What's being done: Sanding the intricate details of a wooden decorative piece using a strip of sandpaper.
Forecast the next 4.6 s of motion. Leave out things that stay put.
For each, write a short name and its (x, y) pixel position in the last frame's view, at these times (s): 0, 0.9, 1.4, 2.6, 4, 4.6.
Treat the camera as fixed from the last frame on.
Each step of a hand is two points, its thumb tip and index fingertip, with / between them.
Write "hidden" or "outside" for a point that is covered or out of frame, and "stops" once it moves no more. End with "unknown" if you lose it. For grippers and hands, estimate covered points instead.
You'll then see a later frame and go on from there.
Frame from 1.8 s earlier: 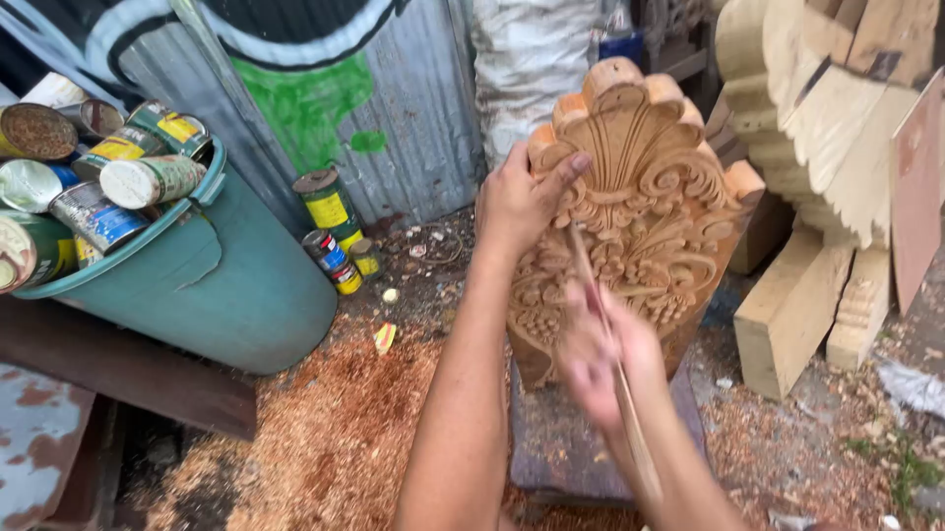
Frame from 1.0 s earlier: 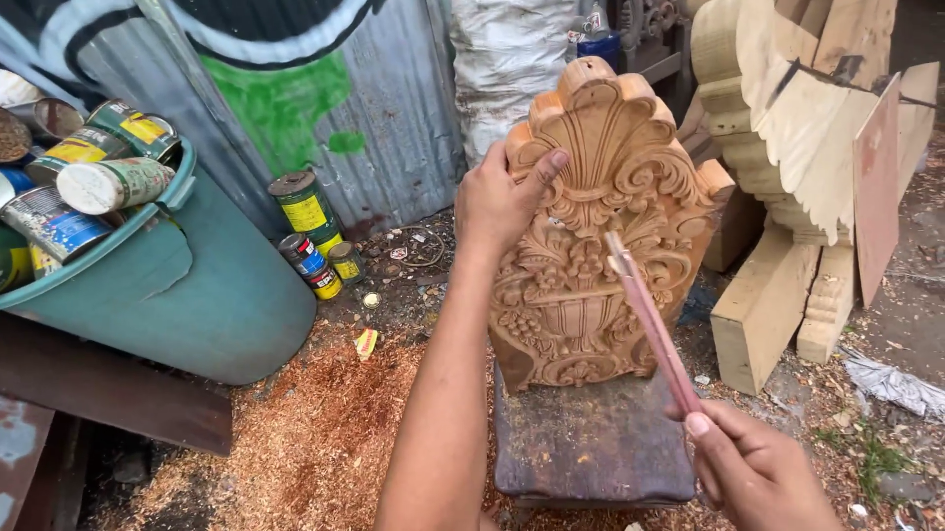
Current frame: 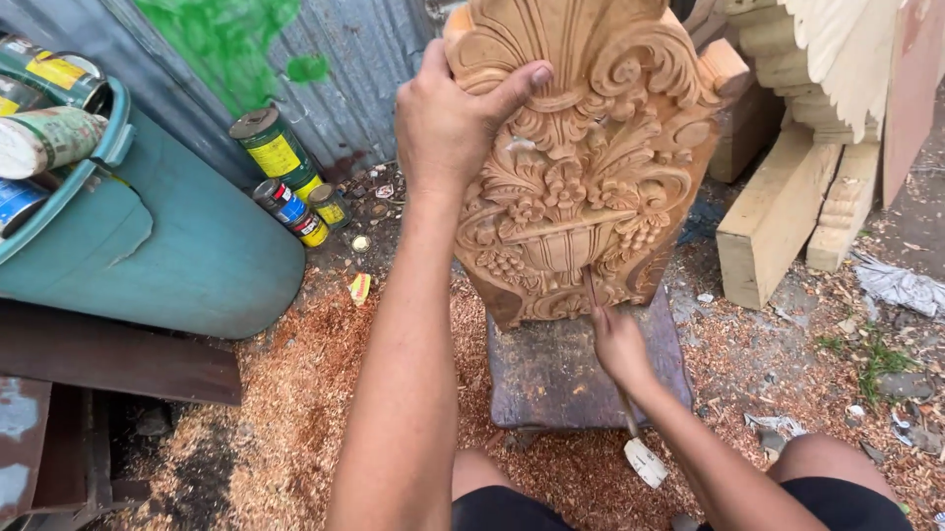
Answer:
carved wooden panel: (576, 155) (573, 202) (610, 250) (479, 376) (555, 360) (563, 289)
long sandpaper-wrapped stick: (608, 347) (689, 389) (706, 351) (675, 421) (755, 326) (751, 346)
left hand: (549, 72)/(476, 55) (501, 110)/(455, 71) (512, 218)/(468, 166) (320, 312)/(322, 336) (378, 384)/(382, 393) (455, 296)/(417, 280)
right hand: (601, 325)/(595, 329) (685, 388)/(676, 393) (709, 378)/(707, 362) (670, 408)/(650, 414) (758, 326)/(736, 334) (733, 328)/(735, 355)

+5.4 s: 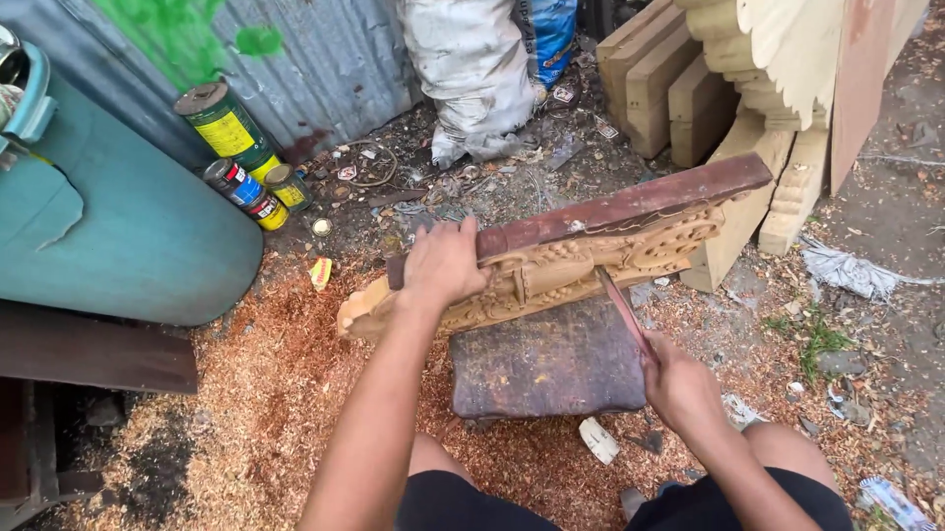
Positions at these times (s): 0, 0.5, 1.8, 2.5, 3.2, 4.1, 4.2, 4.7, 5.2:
carved wooden panel: (554, 258) (555, 253) (558, 251) (560, 250) (563, 244) (554, 250) (557, 248) (559, 243) (563, 235)
long sandpaper-wrapped stick: (645, 347) (618, 330) (617, 318) (624, 304) (627, 298) (642, 333) (652, 332) (627, 380) (566, 363)
left hand: (491, 272)/(465, 236) (511, 264)/(457, 239) (518, 246)/(464, 242) (519, 254)/(461, 243) (519, 248)/(465, 247) (522, 247)/(468, 244) (519, 246)/(465, 246) (520, 245)/(466, 237) (525, 240)/(469, 229)
right hand: (646, 360)/(651, 330) (614, 334)/(616, 324) (602, 298)/(599, 284) (606, 277)/(608, 269) (616, 294)/(616, 290) (640, 348)/(641, 327) (647, 351)/(646, 325) (616, 366)/(615, 355) (561, 365)/(564, 351)

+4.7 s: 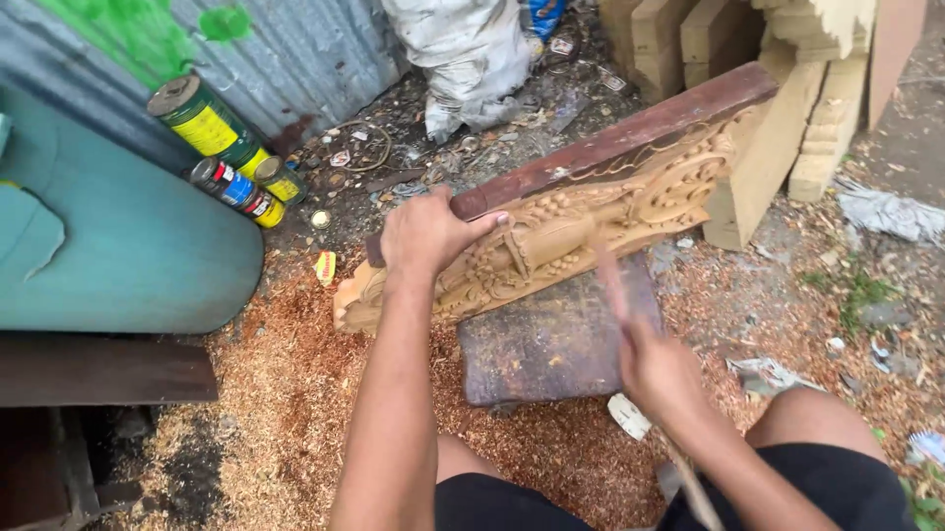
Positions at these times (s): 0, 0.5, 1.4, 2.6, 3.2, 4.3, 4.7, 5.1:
long sandpaper-wrapped stick: (638, 354) (572, 340) (573, 370) (553, 335) (527, 308) (542, 320) (546, 327) (540, 311)
right hand: (625, 341)/(624, 328) (567, 342)/(569, 327) (573, 379)/(569, 356) (547, 340)/(546, 330) (511, 277)/(501, 252) (525, 291)/(519, 272) (525, 290)/(523, 277) (517, 277)/(508, 253)

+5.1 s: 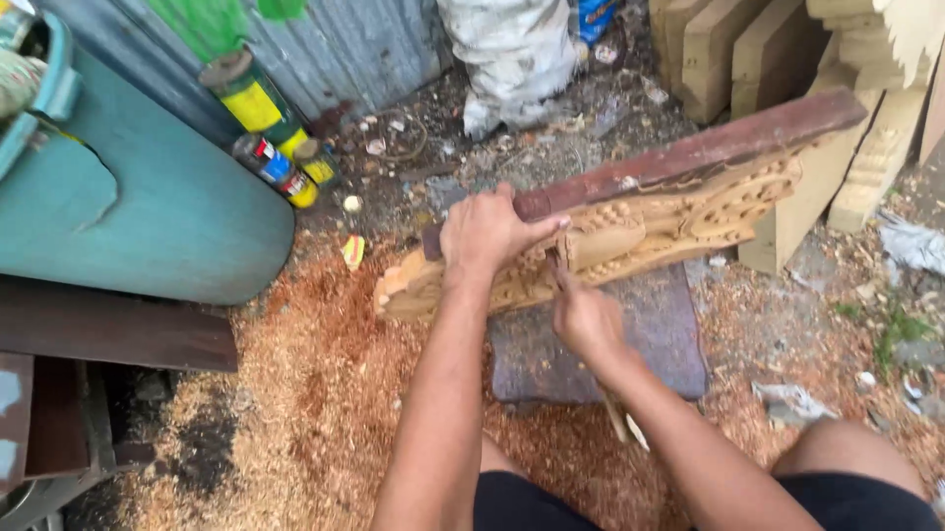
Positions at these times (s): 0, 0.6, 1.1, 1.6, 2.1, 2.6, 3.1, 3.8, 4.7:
long sandpaper-wrapped stick: (583, 327) (634, 330) (624, 340) (601, 301) (606, 358) (607, 351) (585, 320) (595, 322) (612, 305)
left hand: (571, 226)/(508, 221) (566, 234)/(505, 214) (566, 230)/(504, 216) (565, 228)/(499, 213) (560, 227)/(496, 224) (558, 234)/(495, 226) (555, 230)/(491, 219) (564, 229)/(496, 219) (516, 183)/(501, 203)
right hand: (562, 291)/(555, 266) (639, 350)/(634, 327) (609, 329)/(600, 318) (574, 260)/(578, 243) (591, 307)/(577, 311) (603, 327)/(589, 299) (569, 272)/(562, 269) (578, 279)/(572, 253) (605, 305)/(600, 269)

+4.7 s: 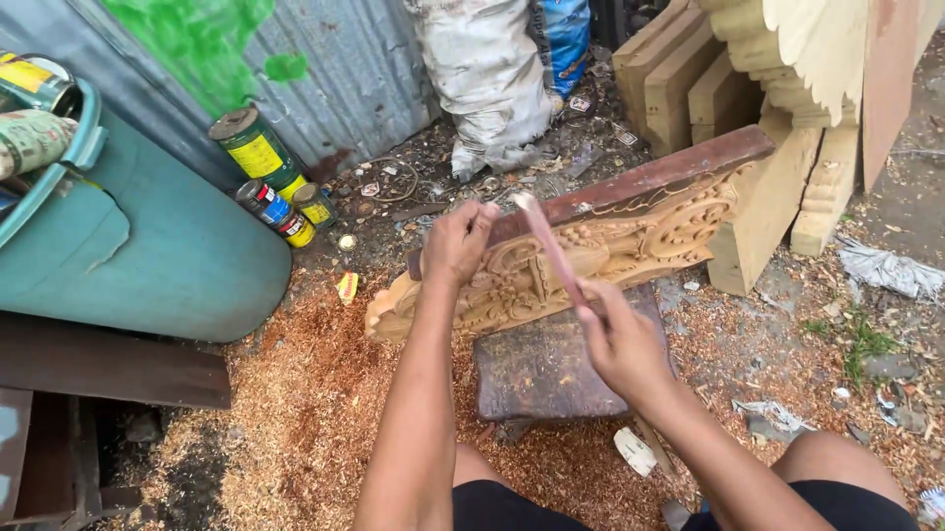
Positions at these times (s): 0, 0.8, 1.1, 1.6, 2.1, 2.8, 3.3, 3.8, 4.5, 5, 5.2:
carved wooden panel: (569, 243) (580, 241) (576, 248) (576, 267) (616, 192) (519, 169) (572, 202) (494, 272) (500, 285) stops
long sandpaper-wrapped stick: (586, 313) (530, 258) (720, 355) (791, 338) (786, 186) outside (883, 16) (690, 309) (650, 274) (657, 313) (659, 274)
left hand: (495, 208)/(484, 226) (521, 227)/(489, 240) (542, 267)/(501, 213) (643, 257)/(596, 225) (509, 241)/(467, 213) (379, 202)/(350, 172) (419, 230)/(361, 187) (611, 243)/(551, 194) (563, 284)/(518, 247) (572, 283)/(522, 245) (573, 284)/(525, 243)
right hand: (580, 313)/(574, 280) (537, 268)/(525, 274) (717, 400)/(700, 377) (772, 371)/(747, 364) (826, 160)/(787, 176) (773, 51)/(721, 87) (776, 104)/(751, 80) (682, 326)/(701, 308) (647, 285)/(651, 264) (654, 360)/(658, 328) (654, 303)/(655, 285)

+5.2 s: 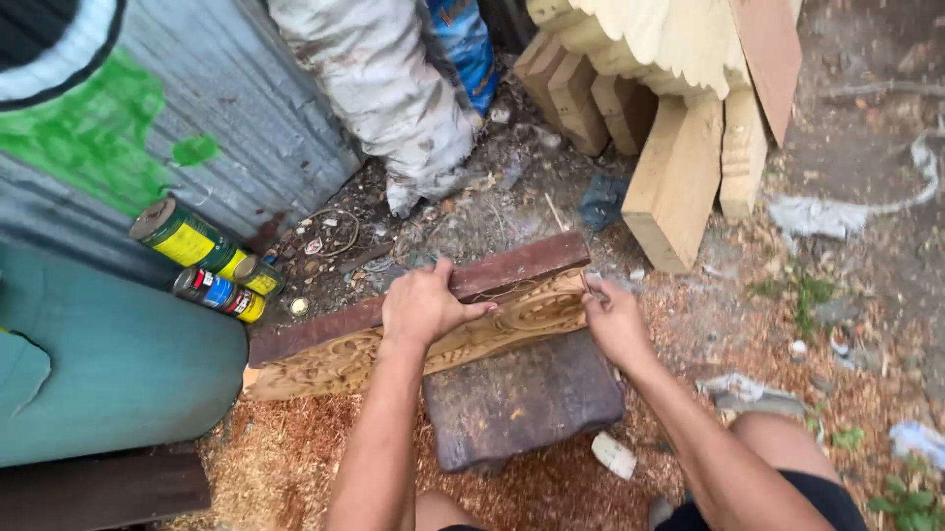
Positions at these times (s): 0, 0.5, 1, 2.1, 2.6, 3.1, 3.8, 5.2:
carved wooden panel: (428, 324) (418, 315) (426, 314) (416, 333) (416, 332) (415, 324) (419, 343) (421, 337)
long sandpaper-wrapped stick: (585, 277) (581, 301) (589, 295) (590, 346) (584, 293) (591, 313) (575, 285) (571, 305)
left hand: (494, 311)/(444, 280) (495, 309)/(447, 279) (495, 306)/(450, 275) (530, 302)/(473, 265) (530, 300)/(476, 267) (524, 298)/(467, 268) (520, 307)/(464, 282) (522, 322)/(469, 292)
right hand: (585, 308)/(586, 287) (580, 347)/(586, 310) (590, 335)/(589, 305) (574, 332)/(575, 298) (576, 311)/(578, 282) (595, 356)/(593, 320) (576, 320)/(568, 285) (565, 339)/(567, 308)

